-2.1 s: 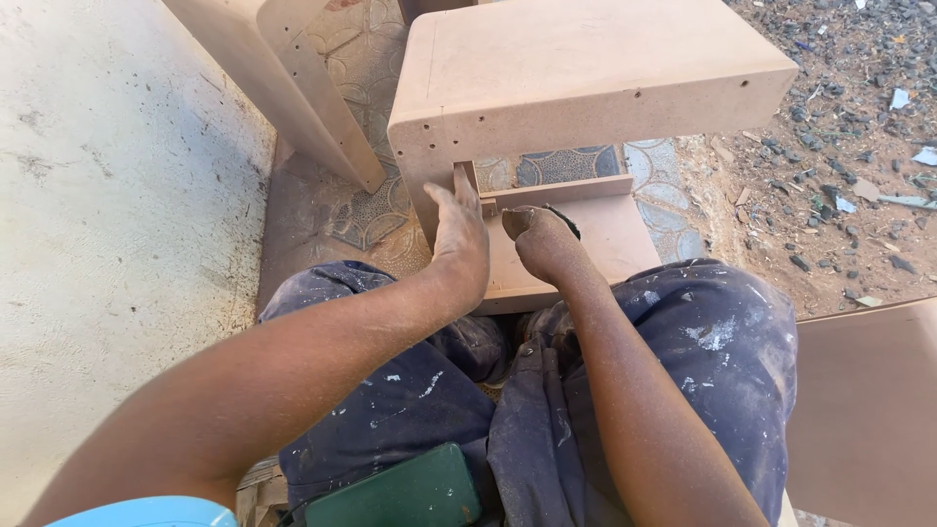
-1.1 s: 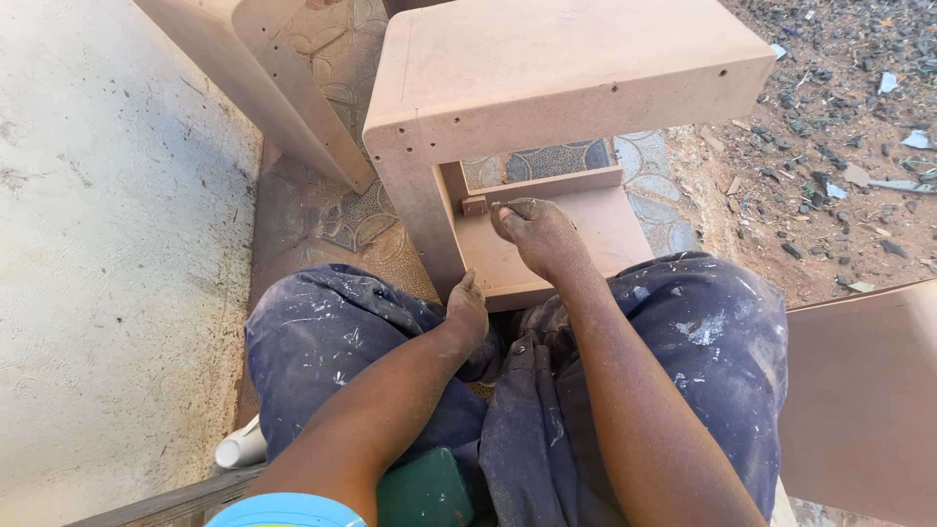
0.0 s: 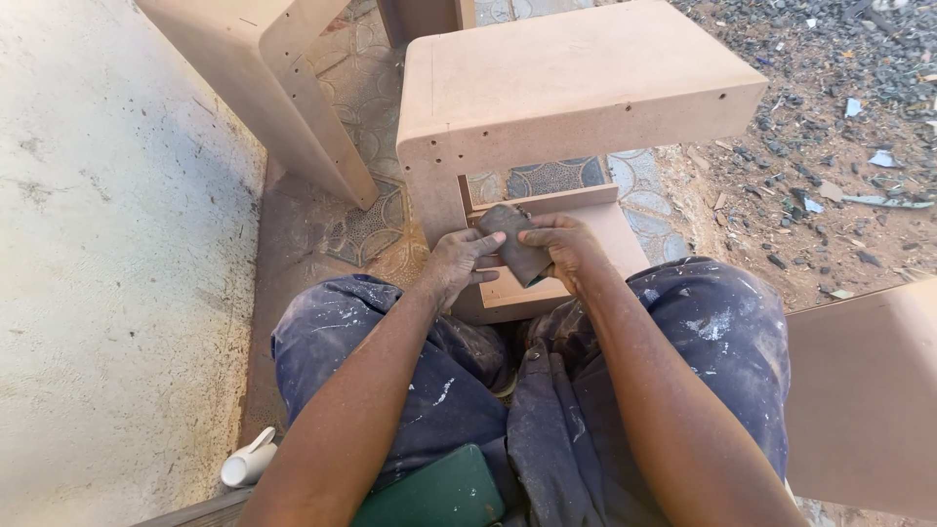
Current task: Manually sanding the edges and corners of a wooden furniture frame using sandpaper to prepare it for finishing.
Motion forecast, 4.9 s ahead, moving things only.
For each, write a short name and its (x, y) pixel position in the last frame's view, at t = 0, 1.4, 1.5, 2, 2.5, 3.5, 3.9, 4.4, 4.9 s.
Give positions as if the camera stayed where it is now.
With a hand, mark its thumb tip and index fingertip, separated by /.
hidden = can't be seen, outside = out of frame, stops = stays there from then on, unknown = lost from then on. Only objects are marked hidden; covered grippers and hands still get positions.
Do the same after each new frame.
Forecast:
folded dark sandpaper: (514, 243) (509, 283) (509, 279) (509, 265) (511, 245) (514, 259) (517, 245) (514, 249) (506, 246)
left hand: (503, 238)/(499, 240) (497, 263)/(490, 254) (494, 261)/(488, 253) (497, 249)/(496, 254) (495, 245)/(500, 248) (500, 242)/(500, 244) (502, 230)/(500, 236) (504, 241)/(500, 248) (499, 239)/(496, 244)
right hand: (519, 235)/(531, 225) (503, 259)/(510, 277) (504, 258)/(507, 280) (513, 235)/(498, 238) (509, 247)/(517, 253) (495, 252)/(515, 263) (507, 241)/(542, 216) (492, 251)/(498, 245) (493, 252)/(498, 244)

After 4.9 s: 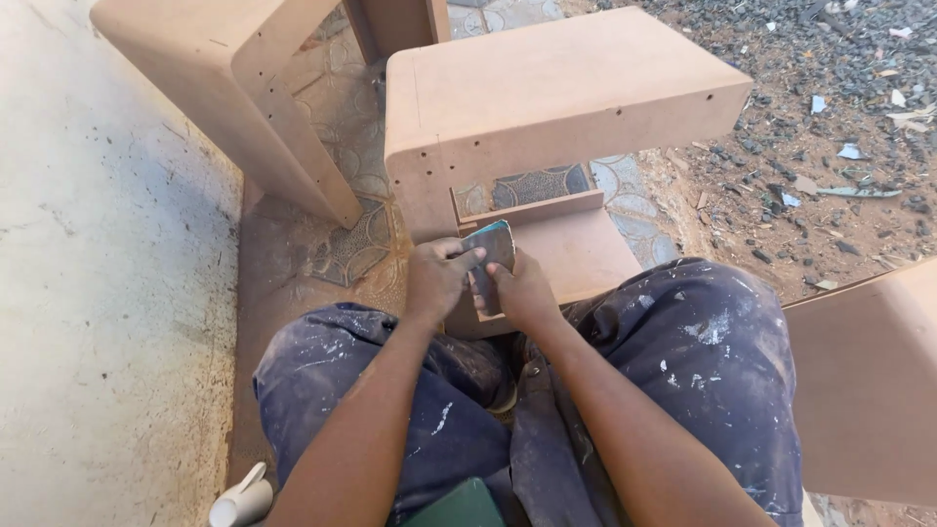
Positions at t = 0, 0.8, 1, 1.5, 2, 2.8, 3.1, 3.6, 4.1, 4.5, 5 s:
folded dark sandpaper: (489, 263) (494, 263) (503, 275) (486, 314) (486, 316) (486, 305) (486, 304) (483, 314) (484, 302) (479, 285) (484, 310)
left hand: (481, 257)/(478, 261) (468, 282)/(465, 285) (446, 273)/(425, 284) (455, 262)/(424, 276) stops
right hand: (476, 271)/(481, 261) (492, 275)/(504, 258) (504, 296)/(516, 268) (493, 338)/(483, 317) (491, 332)/(491, 316) (483, 323)/(480, 314) (485, 313)/(487, 302) (488, 319)/(490, 314) (492, 314)/(482, 303) (480, 295)/(472, 283) (491, 322)/(488, 321)

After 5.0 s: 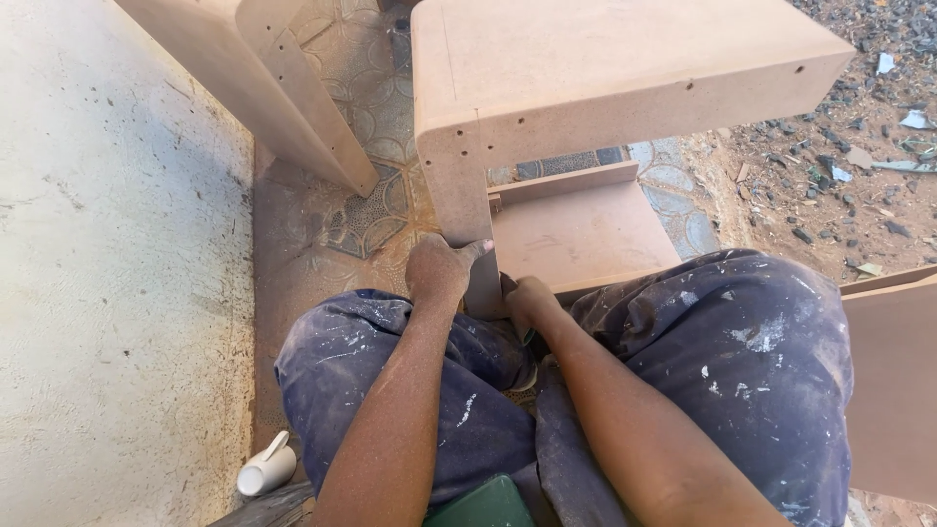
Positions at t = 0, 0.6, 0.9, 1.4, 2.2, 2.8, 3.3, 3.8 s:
folded dark sandpaper: (508, 287) (509, 274) (511, 286) (508, 274) (509, 284) (505, 256) stops
right hand: (516, 300)/(512, 298) (516, 290)/(512, 287) (519, 300)/(513, 301) (516, 294)/(512, 292) (509, 305)/(506, 298) (504, 283)/(504, 277) (513, 277)/(508, 268) (511, 274)/(507, 267)

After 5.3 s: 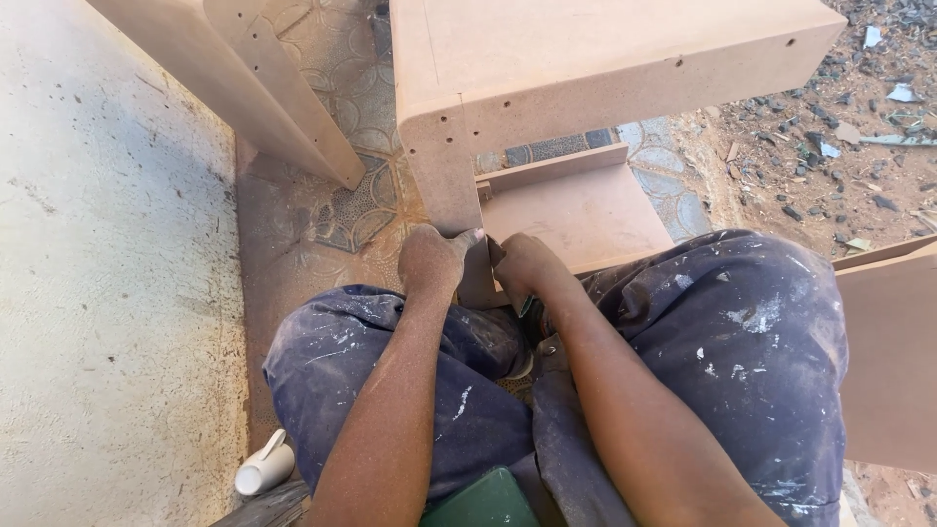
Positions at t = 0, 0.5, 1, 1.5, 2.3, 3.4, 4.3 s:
folded dark sandpaper: (495, 255) (496, 242) (496, 249) (495, 246) (497, 275) (492, 255) (492, 261)

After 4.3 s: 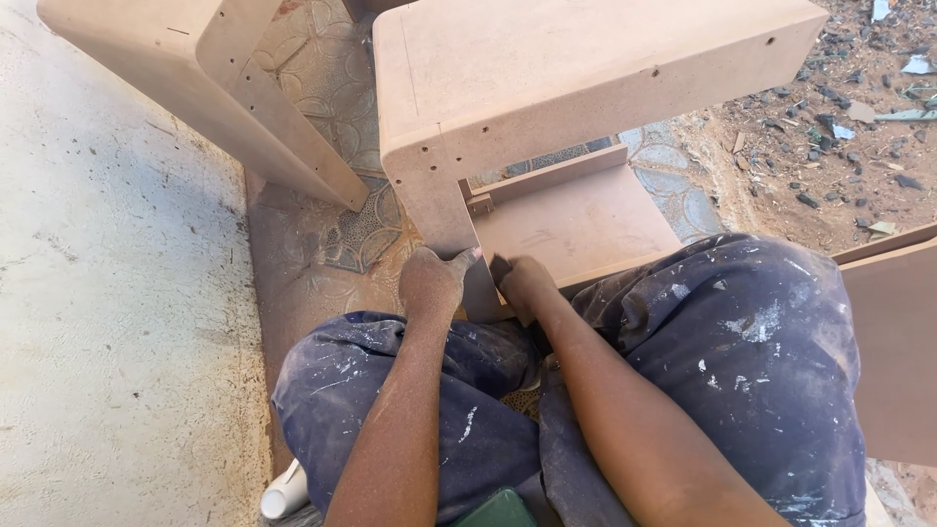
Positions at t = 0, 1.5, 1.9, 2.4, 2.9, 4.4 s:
folded dark sandpaper: (499, 271) (497, 251) (495, 258) (497, 255) (506, 274) (505, 268)
right hand: (510, 286)/(499, 278) (507, 269)/(503, 265) (492, 272)/(490, 259) (492, 267)/(495, 254) (516, 288)/(509, 279) (517, 278)/(499, 262)

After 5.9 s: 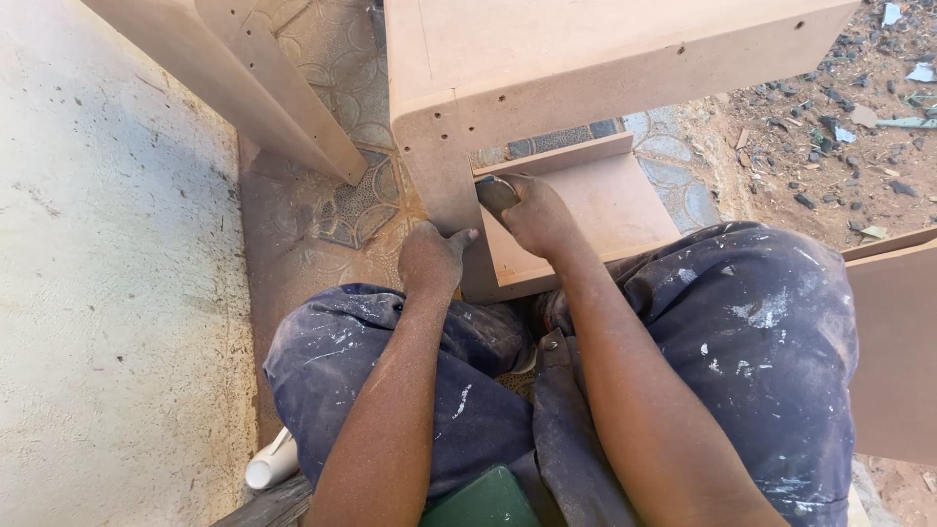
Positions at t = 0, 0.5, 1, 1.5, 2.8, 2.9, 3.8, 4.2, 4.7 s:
folded dark sandpaper: (495, 195) (496, 228) (499, 242) (502, 241) (501, 276) (499, 268) stops
right hand: (508, 215)/(483, 191) (488, 241)/(492, 244) (490, 257)/(492, 260) (491, 250)/(494, 256) (506, 281)/(508, 282) (500, 267)/(503, 280) (504, 269)/(498, 266) (504, 276)/(503, 279) (500, 274)/(499, 278)

